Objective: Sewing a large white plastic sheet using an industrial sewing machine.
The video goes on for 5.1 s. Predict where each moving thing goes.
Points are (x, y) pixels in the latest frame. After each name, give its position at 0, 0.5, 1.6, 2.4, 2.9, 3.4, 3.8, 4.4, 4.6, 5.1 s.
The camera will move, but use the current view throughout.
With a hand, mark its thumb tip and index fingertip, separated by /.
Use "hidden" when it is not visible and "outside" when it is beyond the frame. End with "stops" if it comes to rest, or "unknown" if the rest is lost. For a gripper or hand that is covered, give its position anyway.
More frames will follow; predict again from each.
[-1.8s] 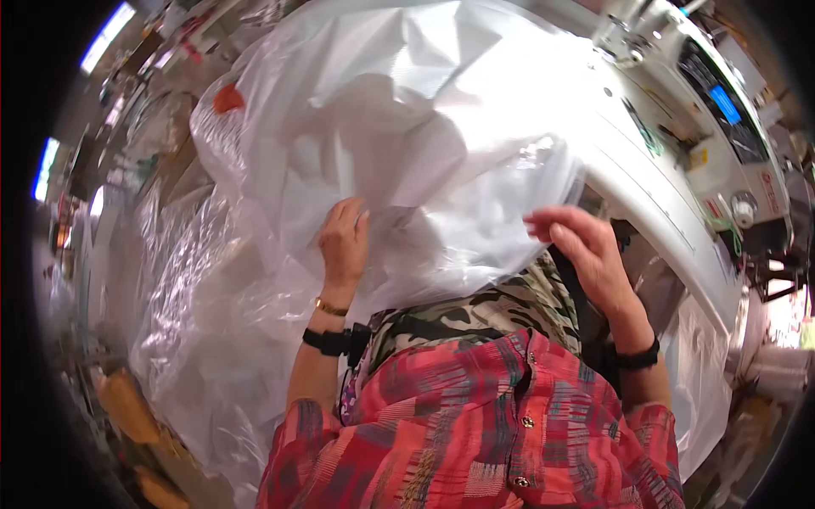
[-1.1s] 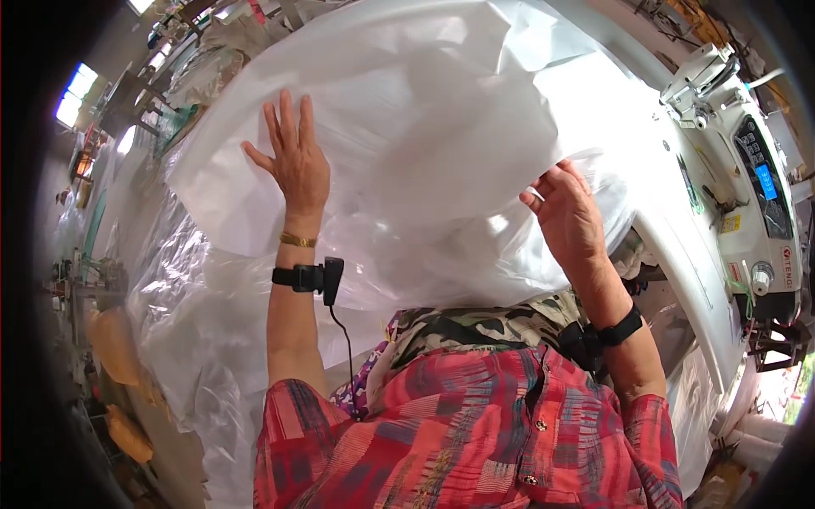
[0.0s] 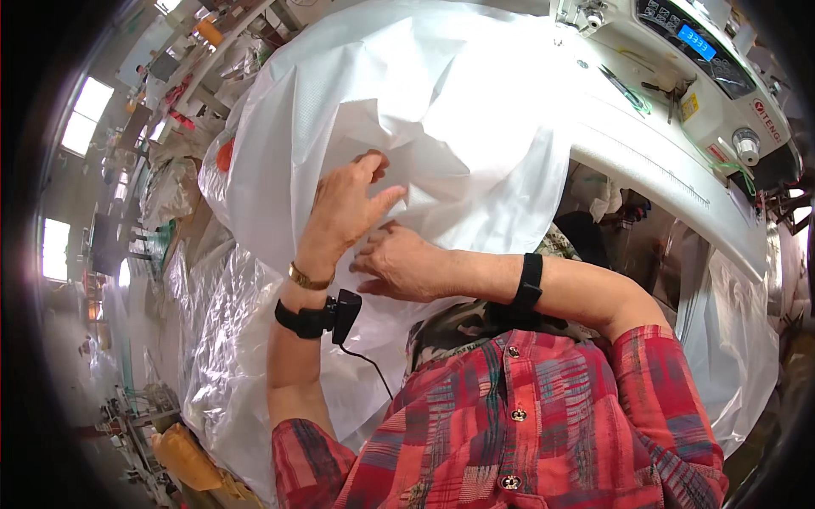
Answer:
large white plastic sheet: (401, 140) (410, 139) (431, 135) (422, 140) (436, 134) (418, 162) (417, 160) stops
left hand: (397, 194)/(379, 165) (373, 196)/(374, 186) (386, 216)/(435, 187) (421, 227)/(464, 182) (364, 146)/(394, 111) (483, 221)/(474, 227) (475, 215)/(474, 216) (475, 201)/(449, 219) (485, 203)/(459, 220) (493, 218)/(463, 229)
right hand: (364, 289)/(359, 266) (374, 298)/(376, 281) (468, 201)/(465, 185) (381, 255)/(380, 245) (380, 260)/(389, 261) (559, 221)/(559, 204) (528, 239)/(533, 237) (546, 248)/(539, 248) (555, 219)/(537, 218) (529, 261)/(526, 267)

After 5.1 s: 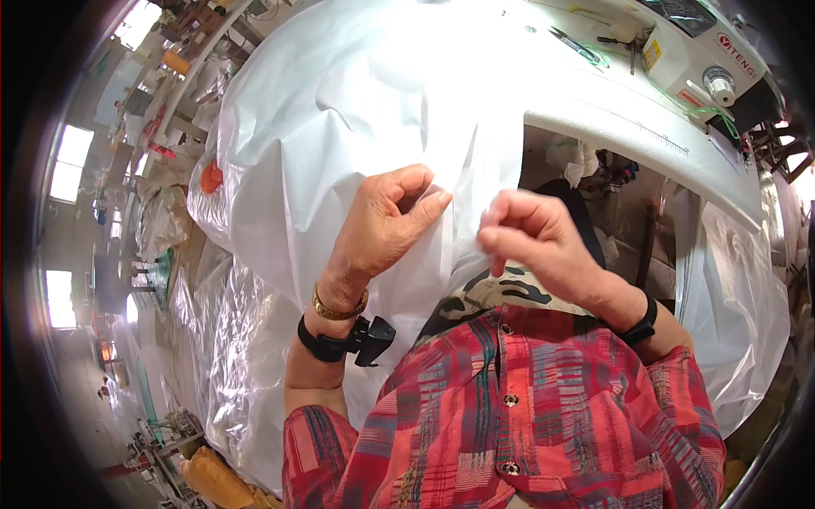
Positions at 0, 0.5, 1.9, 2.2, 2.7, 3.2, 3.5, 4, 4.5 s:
large white plastic sheet: (363, 146) (375, 125) (391, 100) (373, 115) (365, 117) (357, 112) (356, 113) (315, 79) (336, 128)
left hand: (445, 195)/(417, 211) (443, 218)/(436, 217) (409, 176)/(411, 169) (444, 206)/(442, 208) (440, 202)/(438, 204) (452, 209)/(446, 213) (426, 213)/(418, 223) (384, 135)/(383, 141) (447, 222)/(441, 222)
right hand: (484, 233)/(483, 240) (454, 257)/(467, 245) (371, 207)/(372, 177) (463, 201)/(482, 193) (470, 230)/(476, 237) (442, 256)/(458, 250) (455, 216)/(459, 213) (326, 158)/(312, 142) (494, 69)/(490, 80)

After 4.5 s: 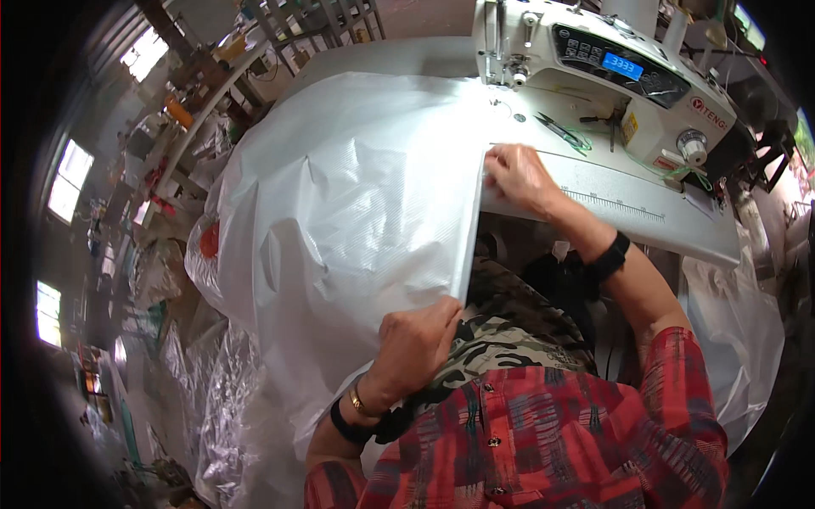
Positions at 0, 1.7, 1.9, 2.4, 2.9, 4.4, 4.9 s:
large white plastic sheet: (350, 223) (363, 244) (366, 242) (369, 225) (363, 220) (363, 214) (363, 211)
left hand: (456, 314)/(450, 314) (529, 311)/(524, 305) (528, 311)/(520, 308) (514, 306)/(506, 304) (510, 317)/(504, 307) (516, 250)/(512, 251) (507, 259)/(507, 260)
right hand: (490, 162)/(486, 171) (505, 120)/(510, 120) (498, 124)/(504, 125) (508, 131)/(512, 132) (502, 141)/(502, 138) (505, 128)/(513, 125) (502, 144)/(507, 143)

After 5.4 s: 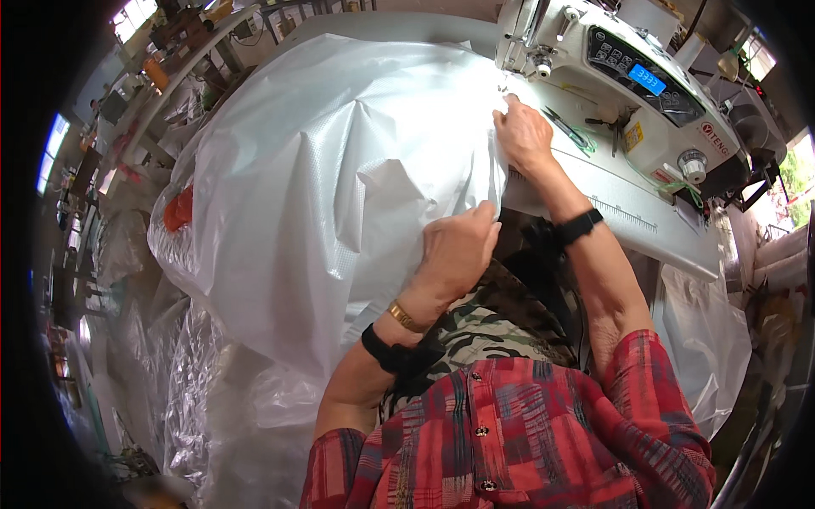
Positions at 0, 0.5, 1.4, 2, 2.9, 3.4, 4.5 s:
large white plastic sheet: (344, 185) (340, 195) (356, 189) (358, 214) (385, 209) (391, 230) (381, 245)
left hand: (493, 229)/(484, 225) (407, 275)/(397, 264) (358, 236)/(355, 221) (400, 273)/(389, 265) (395, 231)/(360, 247) (442, 320)/(420, 322) (452, 328)/(434, 337)
right hand: (499, 119)/(507, 116) (443, 284)/(441, 278) (448, 314)/(450, 326) (537, 257)/(546, 248) (473, 199)/(470, 190) (460, 391)/(475, 375) (549, 282)/(568, 265)

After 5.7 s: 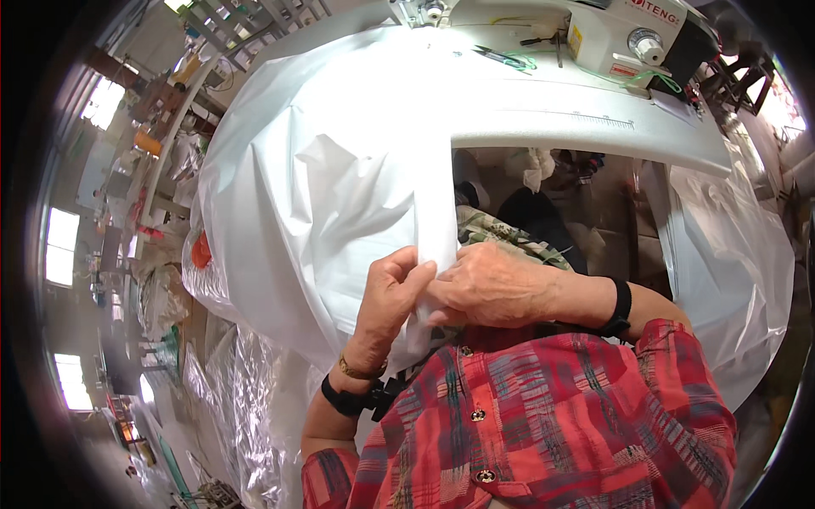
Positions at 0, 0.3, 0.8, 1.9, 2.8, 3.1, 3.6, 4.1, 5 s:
large white plastic sheet: (337, 185) (313, 167) (309, 177) (319, 196) (321, 194) (319, 191) (318, 190) (317, 194) (321, 179)
left hand: (431, 258)/(433, 276) (356, 244)/(353, 249) (421, 281)/(413, 285) (456, 274)/(446, 283) (483, 270)/(469, 277) (479, 256)/(468, 263) (464, 217)/(455, 224) (458, 195)/(451, 203) (468, 196)/(457, 203)
right hand: (439, 311)/(456, 290) (371, 217)/(370, 208) (377, 266)/(368, 252) (435, 74)/(451, 74) (451, 86)/(453, 84) (452, 84)/(453, 83) (449, 79)/(453, 78) (441, 77)/(453, 75) (448, 80)/(445, 79)

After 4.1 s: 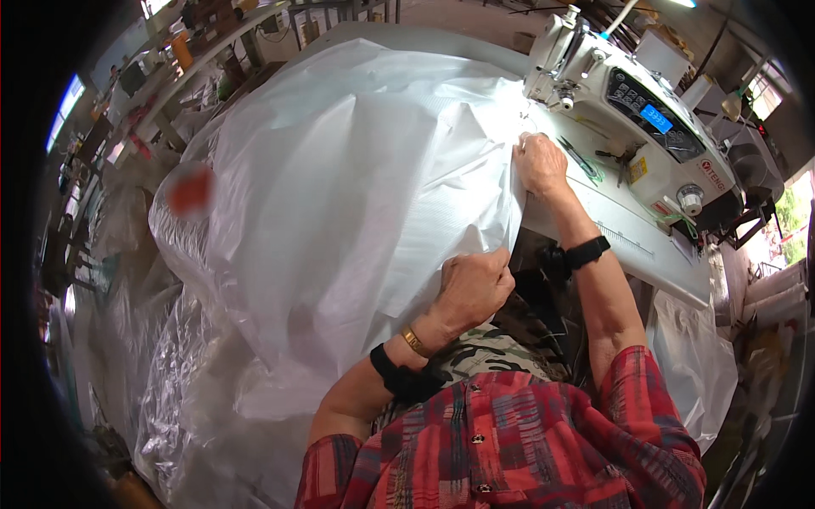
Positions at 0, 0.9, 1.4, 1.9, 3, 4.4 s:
large white plastic sheet: (357, 204) (373, 192) (367, 180) (360, 190) (401, 210) (395, 215)
left hand: (508, 269)/(496, 273) (517, 273)/(504, 276) (510, 260)/(499, 263) (503, 241)/(494, 243) (433, 218)/(428, 198) (482, 270)/(476, 268)
right hand: (517, 148)/(525, 150) (521, 153)/(518, 152) (517, 157)/(515, 158) (518, 163)/(519, 157) (511, 315)/(494, 333) (487, 312)/(491, 304)

